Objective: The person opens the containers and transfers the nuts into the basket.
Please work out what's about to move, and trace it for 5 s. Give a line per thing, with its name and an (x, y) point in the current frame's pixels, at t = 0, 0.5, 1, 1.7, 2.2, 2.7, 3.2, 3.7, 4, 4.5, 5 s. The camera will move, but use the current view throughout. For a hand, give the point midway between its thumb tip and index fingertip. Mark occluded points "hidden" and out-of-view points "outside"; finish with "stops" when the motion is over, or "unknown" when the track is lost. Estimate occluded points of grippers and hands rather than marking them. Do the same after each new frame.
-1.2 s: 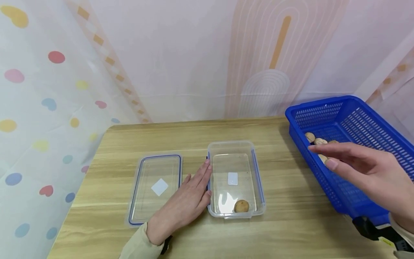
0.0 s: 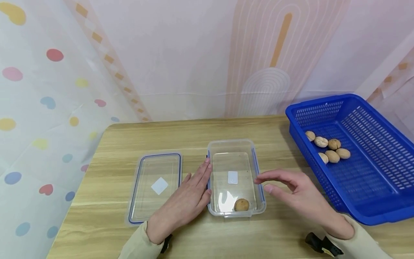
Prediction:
light brown walnut: (242, 205) (242, 205) (242, 205) (242, 205) (242, 205) (238, 195) (249, 188) (270, 189) (288, 185) (315, 178) (340, 158)
right hand: (251, 181) (237, 189) (232, 194) (230, 202) (230, 204) (228, 196) (240, 188) (260, 187) (279, 185) (304, 180) (331, 157)

